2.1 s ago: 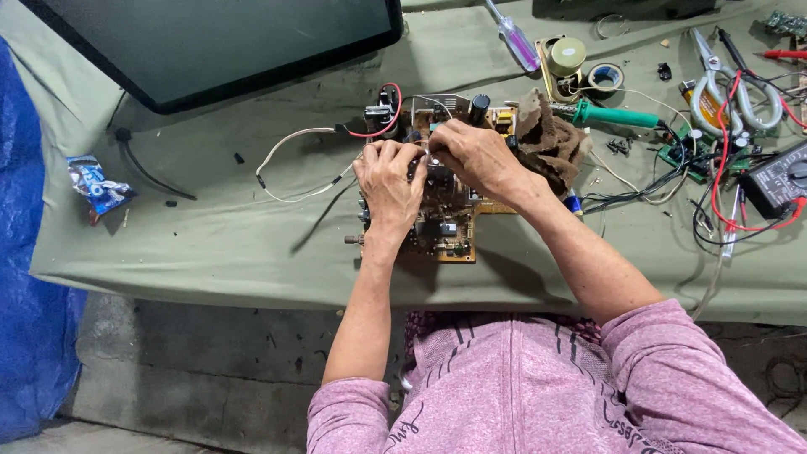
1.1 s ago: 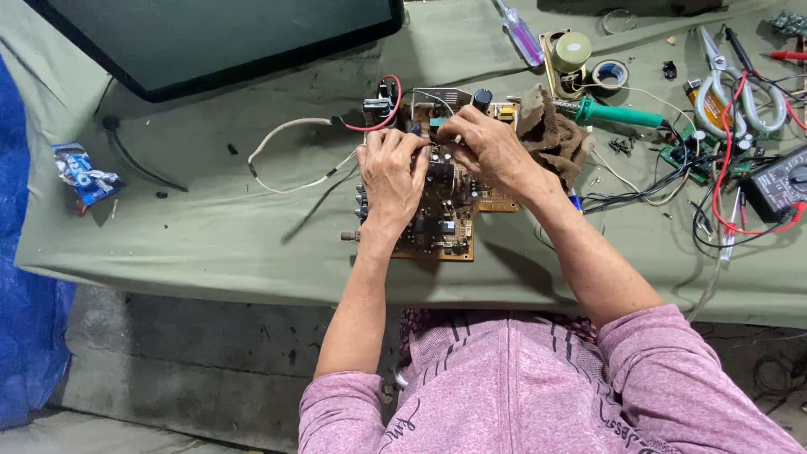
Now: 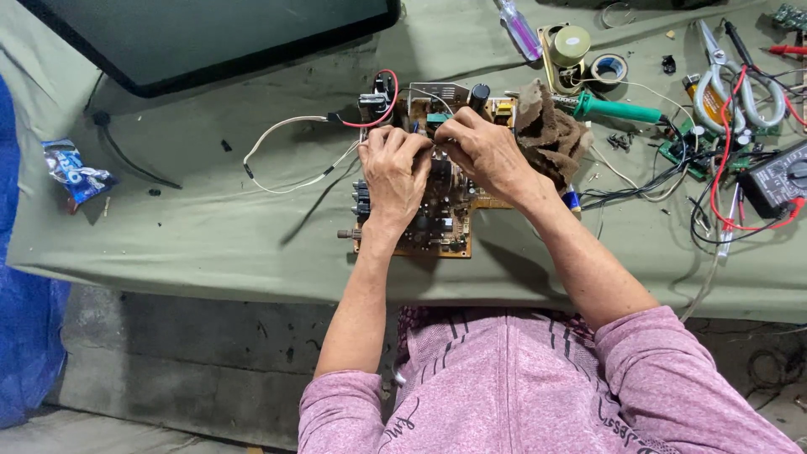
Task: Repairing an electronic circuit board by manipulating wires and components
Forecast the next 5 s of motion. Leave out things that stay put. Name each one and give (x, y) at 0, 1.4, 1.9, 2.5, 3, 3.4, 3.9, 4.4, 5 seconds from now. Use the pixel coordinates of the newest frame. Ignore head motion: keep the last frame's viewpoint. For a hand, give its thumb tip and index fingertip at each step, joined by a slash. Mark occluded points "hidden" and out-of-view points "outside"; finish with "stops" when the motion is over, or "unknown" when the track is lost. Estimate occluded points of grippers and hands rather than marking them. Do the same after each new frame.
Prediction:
thin white wire: (449, 107) (450, 106) (442, 107) (434, 104) (430, 99) (435, 101) (439, 100) stops
left hand: (429, 150)/(429, 149) (424, 149)/(428, 145) (427, 149)/(425, 146) (414, 139)/(416, 136) (422, 144)/(418, 139) (427, 149)/(425, 147) stops
right hand: (443, 143)/(440, 141) (443, 141)/(440, 139) (437, 144)/(433, 141) (437, 138)/(435, 135) (434, 136)/(427, 121) (436, 125)/(434, 121) (439, 125)/(441, 127) (435, 125)/(436, 134) (436, 126)/(437, 134)

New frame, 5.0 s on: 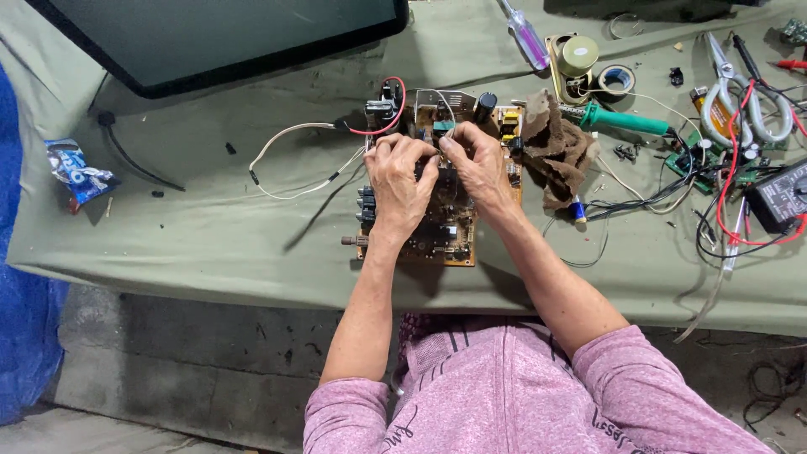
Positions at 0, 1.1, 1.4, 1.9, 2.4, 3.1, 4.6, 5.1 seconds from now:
right hand: (445, 136)/(445, 144) (445, 135)/(447, 143) (443, 134)/(444, 144) (443, 132)/(443, 141) (443, 130)/(441, 141) (447, 132)/(445, 138) (446, 132)/(446, 137) (459, 142)/(451, 123)

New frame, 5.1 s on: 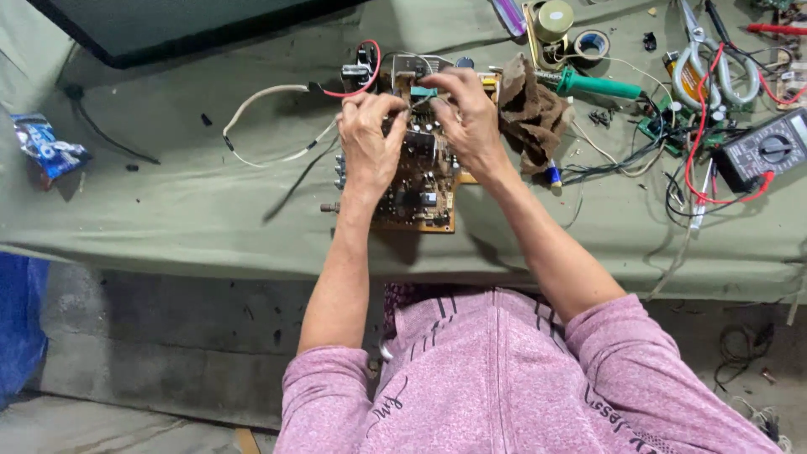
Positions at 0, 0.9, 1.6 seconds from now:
left hand: (404, 112)/(404, 109) (389, 113)/(386, 102) (405, 117)/(408, 104)
right hand: (434, 100)/(425, 80) (420, 116)/(419, 111) (428, 119)/(426, 111)

